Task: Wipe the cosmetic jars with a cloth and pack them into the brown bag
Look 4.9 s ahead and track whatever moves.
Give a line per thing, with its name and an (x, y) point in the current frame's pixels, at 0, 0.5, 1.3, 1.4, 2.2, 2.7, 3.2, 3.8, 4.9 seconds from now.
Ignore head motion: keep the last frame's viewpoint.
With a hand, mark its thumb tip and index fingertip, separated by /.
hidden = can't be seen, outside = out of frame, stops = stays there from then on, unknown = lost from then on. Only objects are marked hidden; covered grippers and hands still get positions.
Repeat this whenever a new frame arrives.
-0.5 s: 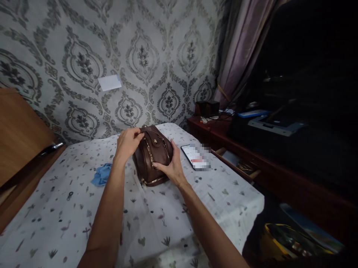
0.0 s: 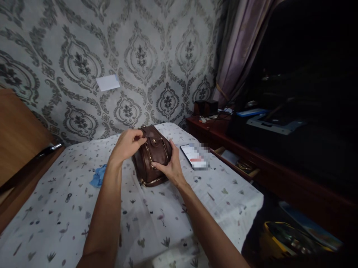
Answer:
left hand: (145, 140)/(139, 144) (150, 139)/(156, 132) (163, 136)/(162, 140) (163, 137)/(161, 141) (164, 137)/(163, 141) (159, 144)/(160, 138) (146, 140)/(144, 145) (149, 143)/(144, 149) (166, 145)/(163, 145)
right hand: (151, 162)/(170, 139) (159, 159)/(173, 143) (160, 159)/(171, 146) (160, 159)/(171, 146) (160, 161)/(170, 143) (159, 161)/(170, 145) (159, 161)/(170, 145) (155, 163)/(172, 145) (161, 161)/(169, 144)

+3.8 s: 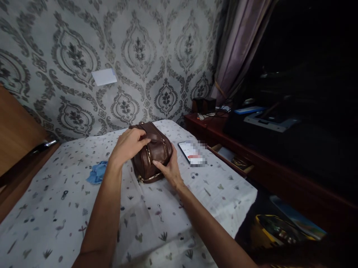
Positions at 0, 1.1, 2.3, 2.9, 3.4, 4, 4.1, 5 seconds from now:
left hand: (147, 140)/(142, 145) (164, 142)/(162, 142) (149, 144)/(145, 146) (151, 149)/(148, 154) (164, 146)/(167, 138) (168, 144)/(164, 149) (169, 145)/(163, 151) (148, 144)/(145, 150)

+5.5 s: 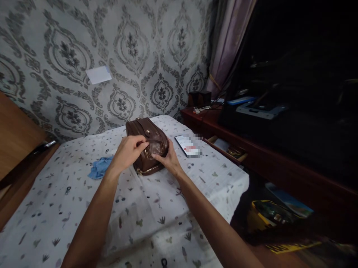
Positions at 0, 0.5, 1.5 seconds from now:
left hand: (147, 143)/(143, 149) (148, 146)/(142, 152) (149, 162)/(158, 156)

